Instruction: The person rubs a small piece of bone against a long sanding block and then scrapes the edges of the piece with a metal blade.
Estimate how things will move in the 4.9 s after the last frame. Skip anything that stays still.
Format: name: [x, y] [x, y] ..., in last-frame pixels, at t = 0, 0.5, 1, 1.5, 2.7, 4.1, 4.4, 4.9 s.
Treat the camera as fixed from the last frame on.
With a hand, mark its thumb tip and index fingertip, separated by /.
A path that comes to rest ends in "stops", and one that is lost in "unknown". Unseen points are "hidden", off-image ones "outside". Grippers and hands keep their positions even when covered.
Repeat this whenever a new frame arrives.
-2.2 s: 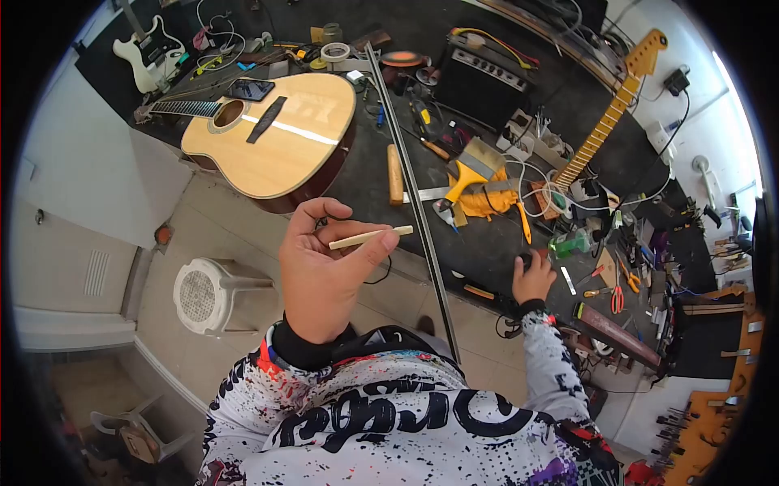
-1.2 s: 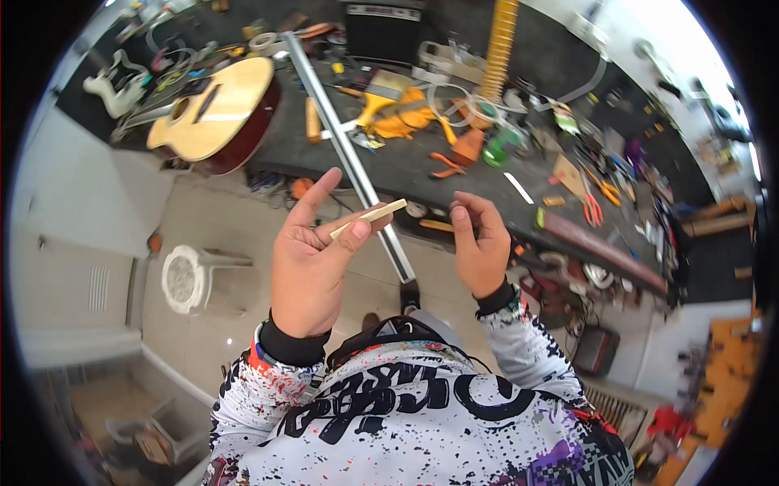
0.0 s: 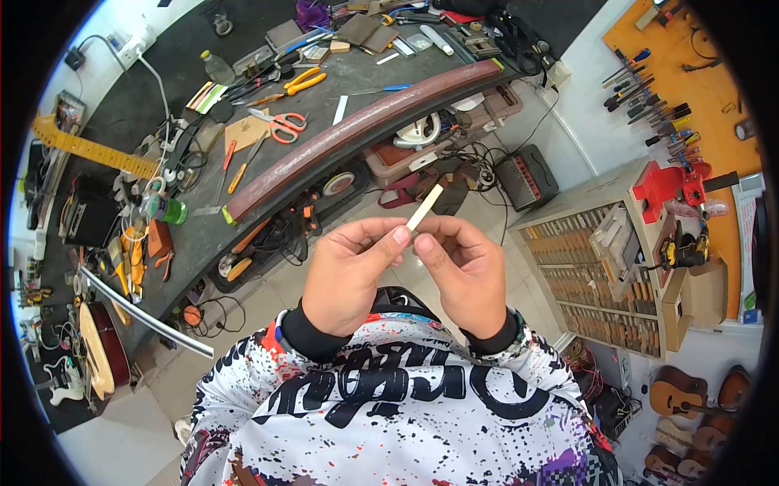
small cream bone strip: [421, 214] [376, 112] [340, 120] [333, 134] [333, 132] [310, 152] stops
left hand: [400, 234]/[407, 222] [335, 141]/[342, 125] [300, 166]/[285, 149] [366, 140]/[333, 131] [334, 136]/[303, 157] [307, 156]/[285, 210] [296, 169]/[281, 166] [300, 161]/[300, 151]
right hand: [417, 235]/[414, 225] [374, 111]/[375, 120] [350, 120]/[345, 114] [350, 126]/[336, 126] [348, 129]/[338, 127] [323, 149]/[313, 149] [317, 150]/[305, 150] [321, 145]/[317, 143]

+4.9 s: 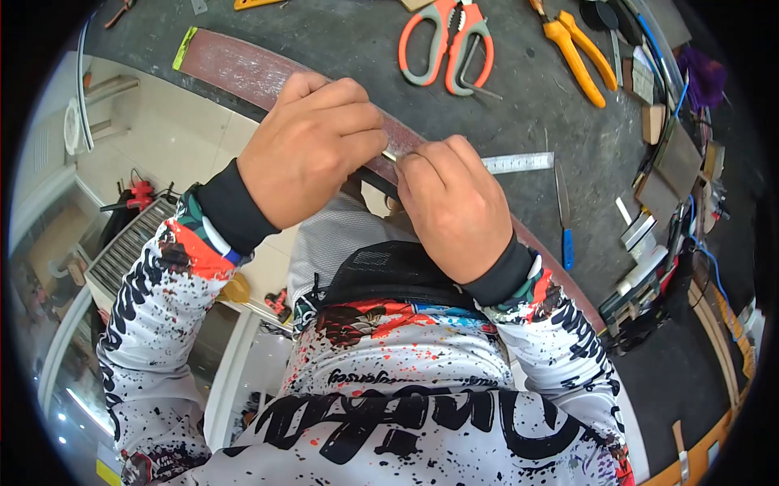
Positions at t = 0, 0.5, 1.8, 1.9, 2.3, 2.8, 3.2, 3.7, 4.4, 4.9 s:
small cream bone strip: [388, 156] [408, 170] [305, 101] [299, 99] [311, 106] [515, 255] [558, 289] [345, 127] [405, 175] [558, 281]
left hand: [350, 148]/[374, 140] [368, 165]/[399, 161] [264, 105]/[289, 88] [257, 102]/[280, 84] [279, 107]/[295, 93] [491, 249]/[505, 252] [540, 296]/[541, 291] [314, 128]/[330, 119] [371, 170]/[392, 164] [538, 290]/[536, 286]
right hand: [409, 184]/[412, 173] [422, 190]/[424, 175] [320, 131]/[315, 104] [321, 130]/[316, 104] [329, 139]/[327, 111] [518, 280]/[524, 264] [553, 295]/[563, 290] [362, 162]/[366, 149] [422, 202]/[425, 181] [549, 290]/[557, 283]

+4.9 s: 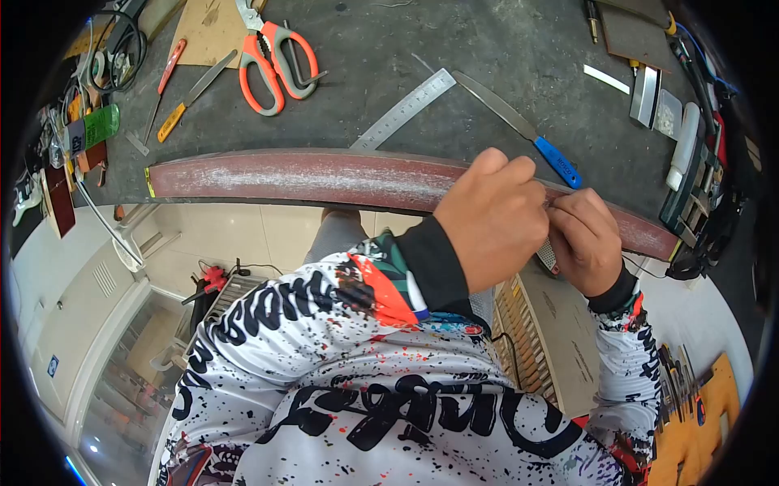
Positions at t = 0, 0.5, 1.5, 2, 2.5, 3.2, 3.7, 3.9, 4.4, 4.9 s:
small cream bone strip: [548, 205] [219, 180] [235, 184] [244, 187] [215, 187] [229, 187] [251, 185] [315, 183] [376, 186] [222, 183]
left hand: [522, 228]/[517, 224] [210, 195]/[208, 186] [516, 230]/[509, 230] [231, 202]/[230, 195] [206, 199]/[199, 186] [220, 195]/[216, 184] [239, 194]/[235, 185] [293, 192]/[293, 182] [345, 197]/[349, 187] [210, 196]/[204, 185]
right hand: [550, 222]/[547, 208] [233, 194]/[232, 187] [545, 226]/[541, 211] [268, 199]/[252, 186] [237, 192]/[220, 185] [243, 189]/[236, 183] [273, 190]/[264, 185] [345, 191]/[335, 184] [409, 201]/[398, 186] [245, 188]/[224, 179]

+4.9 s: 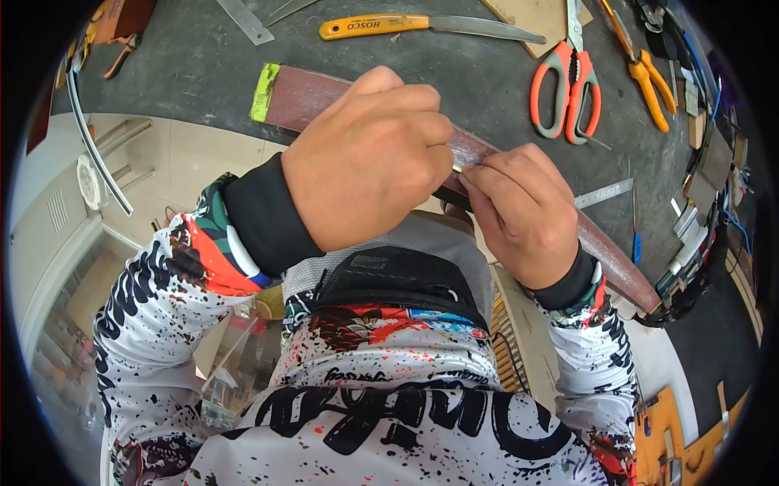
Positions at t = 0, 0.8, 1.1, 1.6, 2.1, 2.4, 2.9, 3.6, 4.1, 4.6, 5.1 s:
small cream bone strip: [458, 169] [608, 266] [612, 262] [557, 218] [431, 158] [587, 236] hidden hidden hidden hidden hidden
left hand: [414, 172]/[427, 156] [592, 266]/[605, 264] [597, 264]/[608, 259] [533, 230]/[543, 214] [394, 172]/[414, 154] [566, 256]/[567, 242] [603, 276]/[602, 270] [401, 160]/[422, 150] [610, 284]/[607, 280] [408, 168]/[436, 156] [487, 209]/[499, 200]
right hand: [477, 189]/[476, 170] [609, 276]/[616, 270] [608, 266]/[619, 262] [556, 229]/[565, 216] [451, 173]/[451, 163] [579, 249]/[589, 241] [610, 267]/[618, 262] [456, 179]/[459, 170] [615, 276]/[623, 272] [479, 181]/[481, 172] [526, 221]/[533, 213]

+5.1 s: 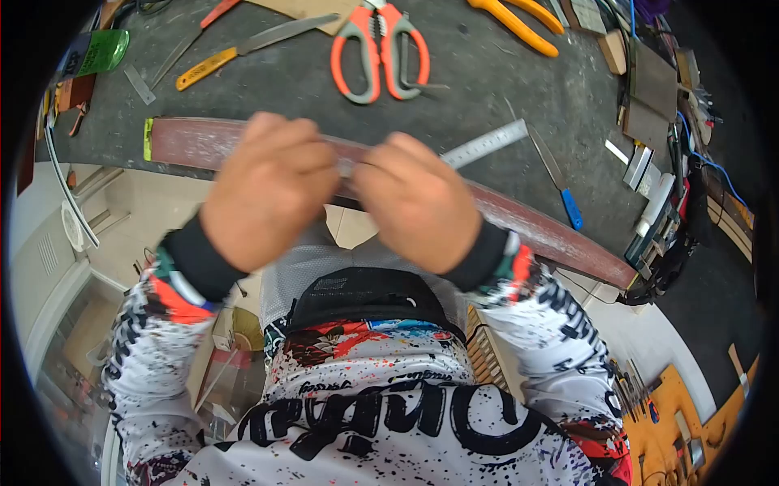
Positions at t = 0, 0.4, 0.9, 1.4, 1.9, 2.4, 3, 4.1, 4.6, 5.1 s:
small cream bone strip: hidden hidden hidden hidden hidden [213, 149] [237, 150] [494, 219] [495, 219] [440, 206]
left hand: [317, 194]/[318, 182] [544, 265]/[538, 259] [231, 169]/[229, 161] [350, 213]/[344, 201] [500, 252]/[494, 244] [193, 162]/[194, 136] [218, 162]/[222, 145] [468, 222]/[482, 212] [460, 218]/[481, 211] [399, 212]/[420, 202]
right hand: [368, 198]/[372, 189] [556, 253]/[561, 244] [275, 174]/[273, 162] [400, 215]/[399, 199] [515, 239]/[519, 225] [241, 162]/[232, 152] [259, 157]/[247, 151] [503, 225]/[503, 216] [508, 227]/[513, 220] [454, 212]/[454, 205]

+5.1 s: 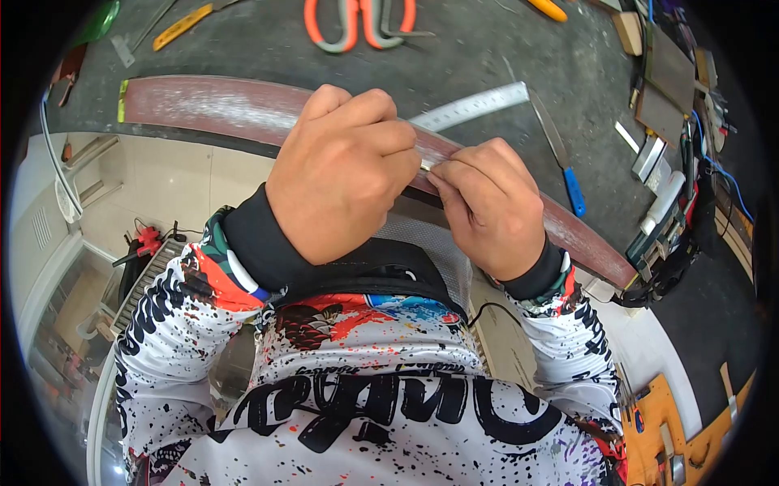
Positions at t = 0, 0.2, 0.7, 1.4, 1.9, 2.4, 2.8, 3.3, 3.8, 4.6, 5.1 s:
small cream bone strip: [425, 168] [339, 137] [279, 120] hidden hidden hidden hidden hidden hidden hidden hidden
left hand: [378, 173]/[401, 161] [295, 147]/[310, 133] [246, 138]/[261, 115] [474, 219]/[494, 192] [223, 142]/[238, 109] [362, 189]/[380, 154] [514, 248]/[515, 228] [182, 134]/[191, 106] [376, 193]/[400, 157] [185, 121]/[198, 93] [371, 191]/[392, 154]
right hand: [442, 178]/[441, 168] [364, 150]/[354, 136] [306, 138]/[294, 121] [512, 216]/[515, 197] [277, 130]/[271, 115] [427, 182]/[421, 156] [543, 231]/[547, 215] [223, 134]/[220, 120] [444, 190]/[437, 160] [233, 119]/[232, 108] [436, 188]/[434, 170]

